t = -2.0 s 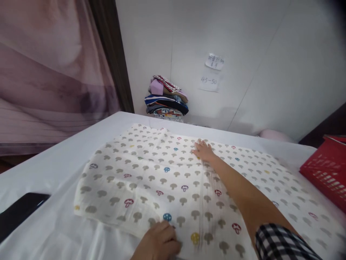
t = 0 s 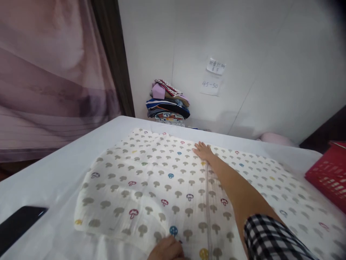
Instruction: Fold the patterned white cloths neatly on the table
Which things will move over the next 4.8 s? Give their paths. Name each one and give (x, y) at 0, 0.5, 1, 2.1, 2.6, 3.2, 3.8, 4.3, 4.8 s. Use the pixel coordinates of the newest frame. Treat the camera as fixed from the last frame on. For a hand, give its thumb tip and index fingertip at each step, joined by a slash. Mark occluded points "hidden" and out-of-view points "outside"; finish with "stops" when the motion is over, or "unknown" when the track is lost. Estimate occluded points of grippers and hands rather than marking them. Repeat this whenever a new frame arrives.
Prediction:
white mushroom-patterned cloth: (204, 185) (204, 186) (202, 183) (214, 186) (212, 186) (217, 191) (212, 184) (217, 190) (211, 190)
right hand: (194, 149)/(195, 144) (207, 150)/(209, 144) (257, 178)/(257, 172) outside outside unknown

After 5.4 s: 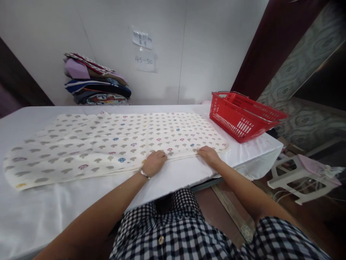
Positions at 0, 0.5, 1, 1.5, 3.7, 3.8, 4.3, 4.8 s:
left hand: (166, 157)/(165, 159) (164, 162)/(165, 163) (162, 156)/(164, 158) (162, 162)/(167, 162) (165, 168)/(164, 170) (164, 169)/(165, 170) (159, 167)/(166, 168) (162, 165)/(168, 166)
right hand: (199, 152)/(197, 153) (201, 155)/(196, 155) (206, 148)/(201, 148) (198, 153)/(193, 150) (184, 129)/(184, 125) (197, 131)/(198, 128) (220, 141)/(223, 142) (224, 139)/(225, 142)

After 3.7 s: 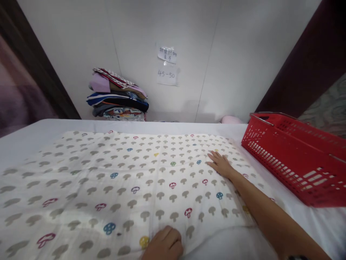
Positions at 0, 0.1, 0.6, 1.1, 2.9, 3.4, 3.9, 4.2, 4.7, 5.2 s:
white mushroom-patterned cloth: (152, 178) (152, 177) (154, 175) (156, 176) (148, 185) (150, 181) (156, 174) (147, 182) (146, 184) (157, 174)
left hand: (179, 246)/(178, 251) (177, 246)/(178, 251) (170, 252)/(181, 256) (175, 251)/(185, 255) outside outside unknown
right hand: (209, 162)/(209, 154) (227, 167)/(227, 160) (268, 193)/(272, 194) (280, 196)/(281, 201) (178, 215)/(176, 197) (179, 215)/(176, 198) (181, 213)/(178, 197) stops

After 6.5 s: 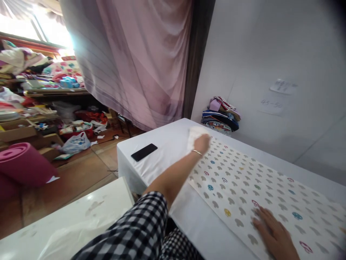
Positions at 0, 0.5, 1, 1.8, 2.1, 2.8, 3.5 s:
white mushroom-patterned cloth: (251, 183) (274, 198) (295, 218) (320, 232) (309, 228) (305, 226) (300, 226)
left hand: (205, 139)/(205, 148) (284, 244)/(286, 242) (255, 228)/(255, 226) (247, 218)/(255, 223) (248, 221)/(257, 228) (244, 223)/(247, 216) (218, 188)/(224, 180)

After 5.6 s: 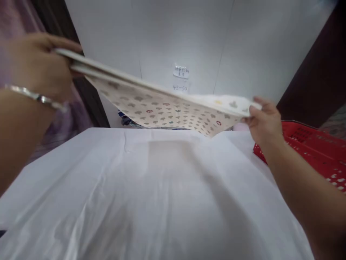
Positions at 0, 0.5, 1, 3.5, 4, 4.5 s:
white mushroom-patterned cloth: (176, 110) (170, 163) (167, 174) (162, 224) (163, 216) (174, 105)
right hand: (249, 110)/(254, 100) (221, 194)/(219, 189) (223, 218)/(218, 209) (249, 186)/(246, 181) (254, 159)/(256, 157) (303, 97)/(312, 90)

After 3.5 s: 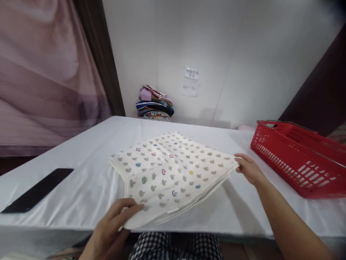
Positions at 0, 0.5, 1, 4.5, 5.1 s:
white mushroom-patterned cloth: (172, 170) (175, 163) (187, 95) (186, 159) (187, 159)
left hand: (126, 224)/(140, 208) (138, 129)/(136, 130) (130, 62)/(131, 67) (159, 126)/(157, 126) (166, 131)/(164, 128)
right hand: (235, 160)/(234, 158) (239, 137)/(241, 137) (266, 93)/(272, 89) unknown

